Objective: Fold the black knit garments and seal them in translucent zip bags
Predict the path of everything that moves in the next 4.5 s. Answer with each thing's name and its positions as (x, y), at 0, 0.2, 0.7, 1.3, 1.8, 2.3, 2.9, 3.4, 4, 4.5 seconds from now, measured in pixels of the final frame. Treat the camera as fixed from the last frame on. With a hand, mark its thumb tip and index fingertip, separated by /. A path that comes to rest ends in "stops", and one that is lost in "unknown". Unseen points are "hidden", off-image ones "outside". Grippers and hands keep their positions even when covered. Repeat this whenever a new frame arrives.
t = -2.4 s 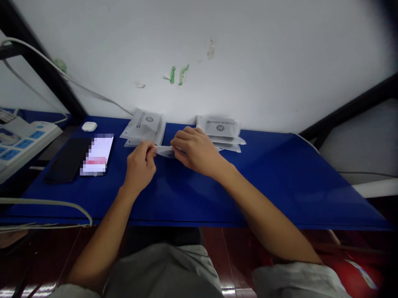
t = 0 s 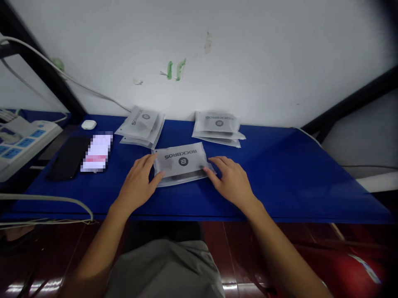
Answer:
translucent ROCKBROS zip bag: (181, 163) (181, 164) (185, 166) (176, 165) (176, 166) (177, 167) (176, 166) (174, 159) (149, 122) (141, 119)
left hand: (162, 172)/(158, 155) (167, 175)/(165, 161) (166, 171)/(164, 160) (161, 164)/(160, 166) (160, 162)/(162, 165) (156, 181)/(151, 186) (151, 186)/(153, 190) (144, 178)/(146, 180) (117, 132)/(119, 136) (113, 127)/(114, 130)
right hand: (206, 168)/(207, 161) (202, 169)/(203, 160) (204, 159)/(209, 164) (192, 167)/(192, 164) (194, 167)/(194, 170) (198, 156)/(197, 154) (192, 144)/(192, 149) (198, 138)/(200, 144) (174, 103)/(176, 106) (163, 105)/(164, 108)

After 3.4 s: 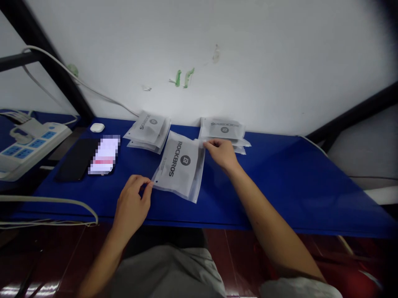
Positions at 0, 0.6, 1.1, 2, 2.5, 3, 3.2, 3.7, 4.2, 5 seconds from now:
translucent ROCKBROS zip bag: (181, 165) (157, 126) (148, 123) stops
translucent ROCKBROS zip bag: (224, 131) (224, 131) (224, 131) (224, 131) (224, 131) (224, 131) (224, 131) (224, 131) (224, 131) (208, 149)
left hand: (151, 182)/(153, 184) (126, 136)/(128, 140) (122, 131)/(123, 134) (121, 127)/(121, 129) (159, 138)/(159, 134) (185, 170)/(183, 158) (185, 170)/(183, 159) (184, 170)/(183, 160) (184, 170)/(184, 160) (180, 164)/(182, 153)
right hand: (204, 144)/(206, 150) (181, 109)/(183, 112) (170, 110)/(171, 113) (170, 113)/(169, 118) (178, 133)/(177, 127) (194, 168)/(194, 157) (194, 167)/(194, 157) (203, 161)/(201, 155) (220, 146)/(215, 143) (199, 161)/(195, 163)

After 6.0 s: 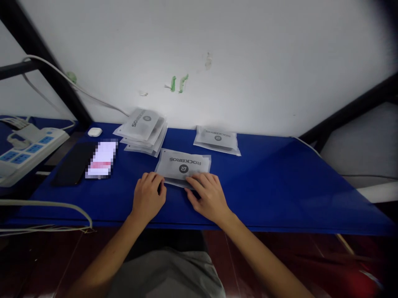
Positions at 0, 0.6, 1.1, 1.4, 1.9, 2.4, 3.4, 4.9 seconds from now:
left hand: (161, 182)/(165, 183) (161, 181)/(164, 181) (160, 180)/(163, 179) (196, 188)/(198, 182) (205, 186)/(203, 188) (203, 186)/(200, 188) (197, 186)/(196, 188) (164, 186)/(166, 184)
right hand: (188, 187)/(184, 180) (209, 187)/(205, 184) (213, 184)/(211, 186) (212, 185)/(209, 186) (214, 186)/(205, 184) (217, 185)/(210, 186) (214, 184)/(209, 185) (224, 184)/(216, 181)

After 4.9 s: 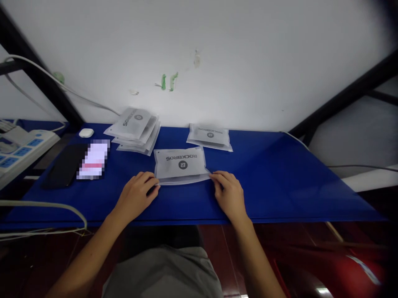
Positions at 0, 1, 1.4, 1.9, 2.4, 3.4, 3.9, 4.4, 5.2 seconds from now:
translucent ROCKBROS zip bag: (182, 166) (182, 165) (181, 164) (186, 173) (190, 175) (190, 162) (194, 149) (187, 160) (176, 176)
left hand: (158, 184)/(159, 182) (151, 172)/(151, 165) (163, 166)/(162, 163) (161, 162)/(159, 161) (163, 159)/(164, 160) (160, 141)/(162, 143) (156, 125)/(158, 126) (152, 135)/(153, 137) (145, 165)/(144, 167)
right hand: (216, 179)/(209, 177) (213, 171)/(211, 165) (201, 159)/(197, 158) (203, 154)/(203, 154) (209, 158)/(210, 163) (224, 147)/(223, 149) (237, 129)/(235, 131) (220, 129)/(220, 125) (204, 175)/(205, 180)

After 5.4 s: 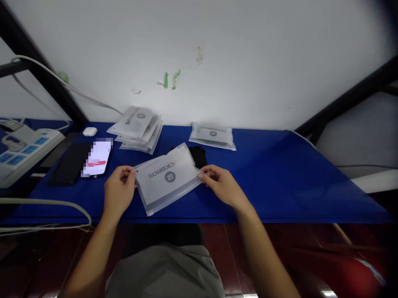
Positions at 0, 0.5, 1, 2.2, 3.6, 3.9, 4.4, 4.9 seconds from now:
translucent ROCKBROS zip bag: (168, 178) (137, 197) (125, 186) (109, 178) (115, 179) stops
black knit garment: (195, 156) (195, 156) (186, 162) (185, 161) (184, 160) (183, 161) (187, 162) (182, 163)
left hand: (135, 170)/(133, 170) (164, 202)/(160, 184) (149, 188)/(143, 177) (141, 166)/(135, 157) (175, 165)/(178, 162) (172, 166)/(176, 162) (178, 169)/(169, 161) (161, 165)/(165, 159)
right hand: (198, 174)/(199, 173) (184, 164)/(181, 158) (193, 165)/(190, 159) (188, 168)/(186, 160) (187, 170)/(187, 161) (197, 166)/(190, 163) (201, 166)/(196, 162) (202, 172)/(201, 174)

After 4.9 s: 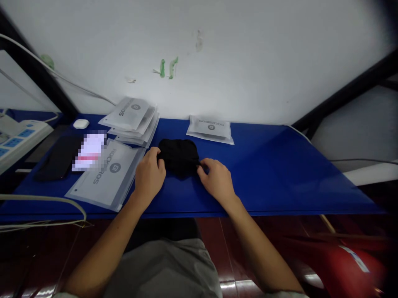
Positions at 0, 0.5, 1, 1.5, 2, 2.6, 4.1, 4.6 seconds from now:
black knit garment: (180, 157) (189, 155) (181, 168) (181, 168) (181, 169) (181, 169) (184, 162) (185, 167)
left hand: (158, 159)/(162, 153) (144, 138)/(148, 132) (163, 179)/(167, 164) (154, 173)/(160, 164) (154, 160)/(156, 160) (161, 173)/(161, 159) (150, 164)/(155, 166) (145, 159)/(153, 160)
right hand: (199, 166)/(199, 168) (227, 142)/(224, 142) (196, 185)/(191, 171) (208, 185)/(199, 172) (206, 162)/(202, 157) (198, 180)/(198, 169) (214, 170)/(208, 170) (226, 159)/(218, 160)

